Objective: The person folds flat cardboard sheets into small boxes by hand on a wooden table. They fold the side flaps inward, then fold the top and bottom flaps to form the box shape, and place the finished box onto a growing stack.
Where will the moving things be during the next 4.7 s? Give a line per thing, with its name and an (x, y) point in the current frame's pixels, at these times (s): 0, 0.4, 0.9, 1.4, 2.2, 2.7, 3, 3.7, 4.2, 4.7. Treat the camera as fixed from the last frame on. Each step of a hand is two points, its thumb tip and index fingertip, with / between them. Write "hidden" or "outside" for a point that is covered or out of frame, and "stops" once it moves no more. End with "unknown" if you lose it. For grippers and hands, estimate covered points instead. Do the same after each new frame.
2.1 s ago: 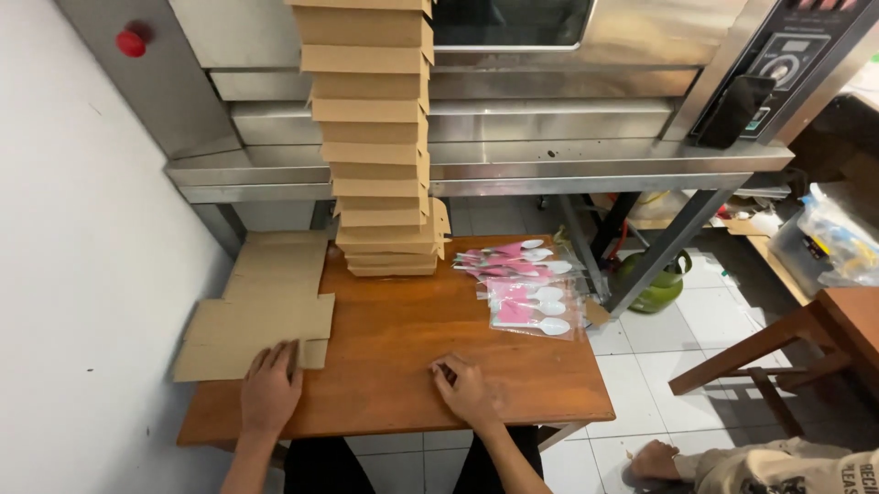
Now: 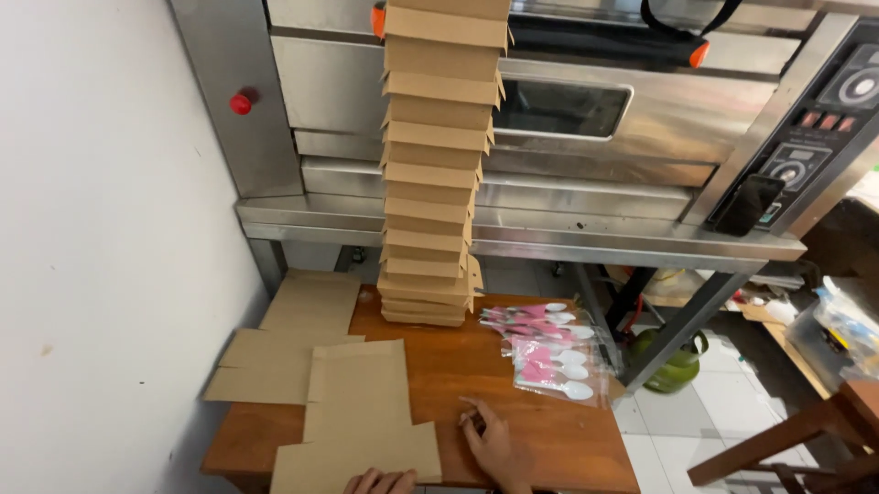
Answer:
flat brown cardboard box blank: hidden (405, 439) (423, 422) (442, 411) (436, 404) (436, 403) (438, 401) (437, 408) (435, 406) (434, 401)
right hand: (464, 419)/(461, 397) (485, 418)/(471, 405) (490, 477)/(488, 452) (499, 459)/(499, 434) (470, 488)/(463, 450) (408, 484)/(411, 446) (454, 477)/(451, 440) outside/(486, 488) (497, 492)/(517, 464) outside/(440, 459)

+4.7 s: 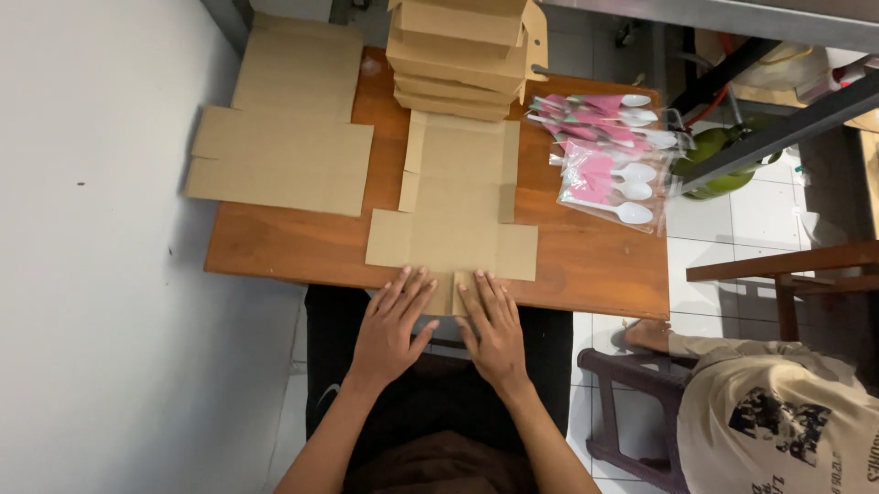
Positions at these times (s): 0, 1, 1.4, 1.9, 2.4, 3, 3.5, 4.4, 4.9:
left hand: (435, 317)/(438, 283) (421, 317)/(424, 310) (395, 300)/(414, 287) (394, 271)/(364, 245) (444, 267)/(437, 252) (435, 251)/(439, 225) (442, 256)/(438, 218) (483, 315)/(482, 306) (457, 238)/(452, 208)
right hand: (458, 315)/(460, 284) (466, 318)/(466, 314) (496, 310)/(498, 311) (522, 277)/(546, 269) (477, 267)/(489, 253) (471, 254)/(476, 236) (460, 287)/(473, 254) (478, 275)/(476, 255) (616, 217)/(611, 197)

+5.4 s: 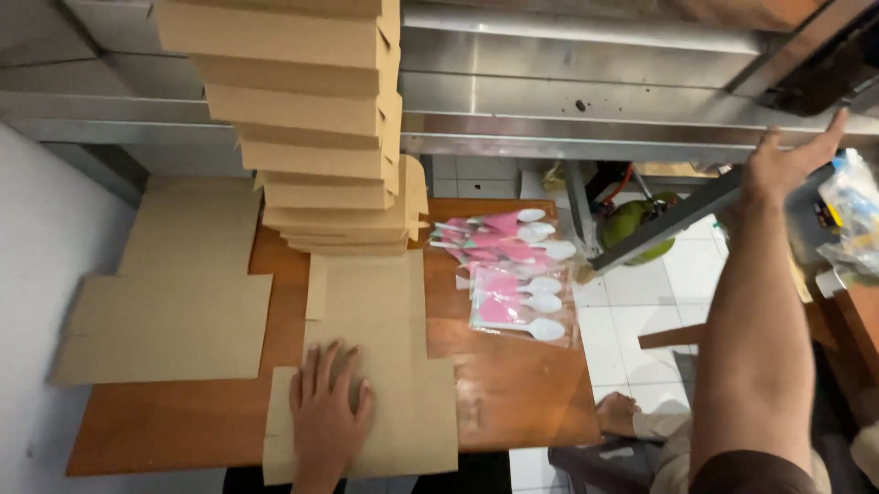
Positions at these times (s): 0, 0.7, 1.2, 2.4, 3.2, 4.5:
right hand: (779, 132)/(846, 115) (778, 100)/(849, 107) (779, 116)/(840, 99) (779, 123)/(845, 100) (781, 118)/(845, 100) (733, 191)/(736, 188)

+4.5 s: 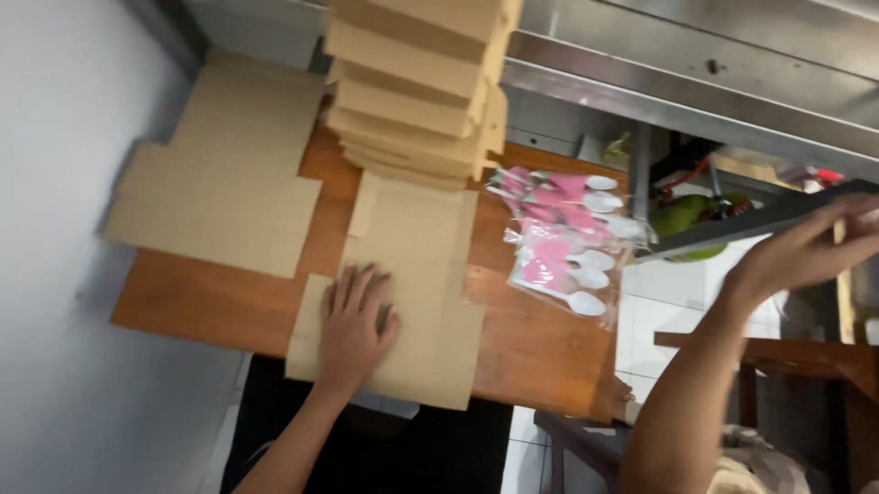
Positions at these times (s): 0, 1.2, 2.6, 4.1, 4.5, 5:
flat brown cardboard box blank: (398, 295) (390, 321) (393, 336) (399, 322) (399, 326) (392, 331)
left hand: (391, 307)/(389, 278) (380, 325)/(373, 284) (370, 317)/(354, 276) (401, 289)/(407, 263) (396, 290)/(401, 255) (392, 296)/(401, 263)
right hand: (843, 210)/(846, 208) (411, 313)/(424, 283) (420, 317)/(442, 287) (413, 276)/(423, 259) (415, 277)/(431, 245) (413, 281)/(419, 252)

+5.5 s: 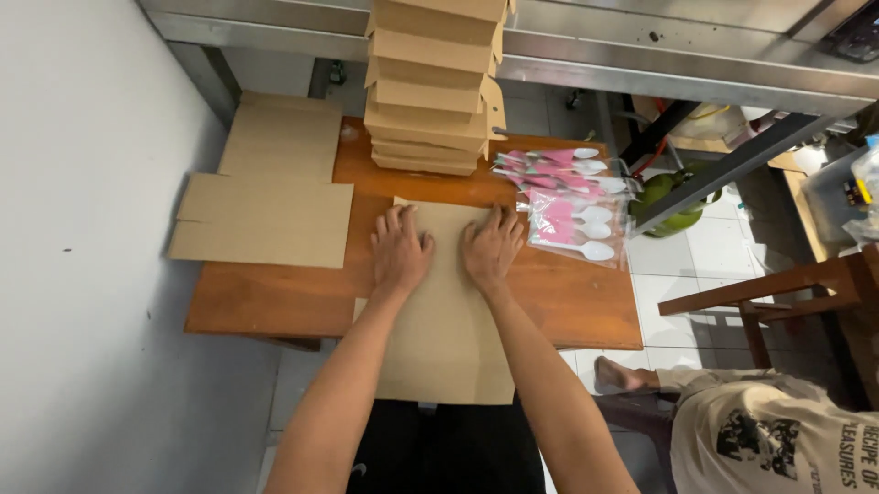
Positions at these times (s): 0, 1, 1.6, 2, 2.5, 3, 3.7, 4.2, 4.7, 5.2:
flat brown cardboard box blank: (439, 305) (440, 303) (440, 302) (440, 302) (437, 302) (436, 303) (438, 308) (406, 285) (396, 267) (394, 269)
left hand: (428, 235)/(417, 211) (437, 237)/(447, 227) (423, 232)/(439, 199) (429, 233)/(439, 221) (434, 242)/(440, 216) (418, 244)/(400, 214) (371, 384)/(368, 378) (323, 270)/(299, 244) (399, 274)/(397, 243) (397, 271)/(397, 242)
right hand: (474, 227)/(498, 205) (447, 232)/(448, 222) (454, 230)/(464, 205) (446, 230)/(445, 219) (441, 240)/(444, 213) (464, 244)/(481, 216) (459, 216)/(462, 217) (509, 262)/(511, 249) (494, 255)/(495, 208) (485, 265)/(483, 245)

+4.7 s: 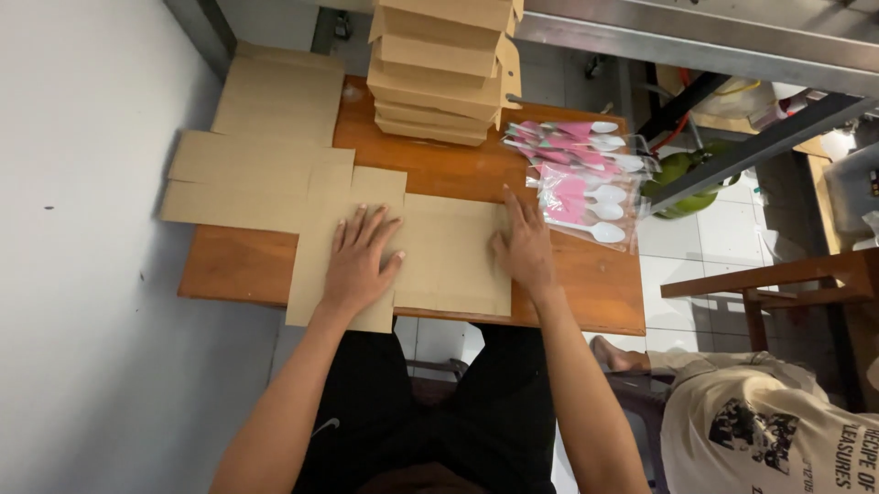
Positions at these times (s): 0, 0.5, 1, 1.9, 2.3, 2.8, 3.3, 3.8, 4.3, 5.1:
left hand: (401, 254)/(399, 221) (399, 251)/(400, 221) (410, 262)/(400, 222) (411, 261)/(400, 222) (407, 260)/(395, 222) (410, 257)/(399, 220) (408, 257)/(400, 222) (408, 255)/(402, 223) (408, 197)/(408, 169) (406, 232)/(410, 220)
right hand: (501, 238)/(505, 189) (491, 248)/(490, 228) (484, 248)/(484, 232) (435, 250)/(444, 219) (450, 259)/(460, 247) (408, 219)/(429, 175) (408, 231)/(406, 212) (426, 234)/(426, 212) (431, 234)/(431, 205) (429, 235)/(431, 204)

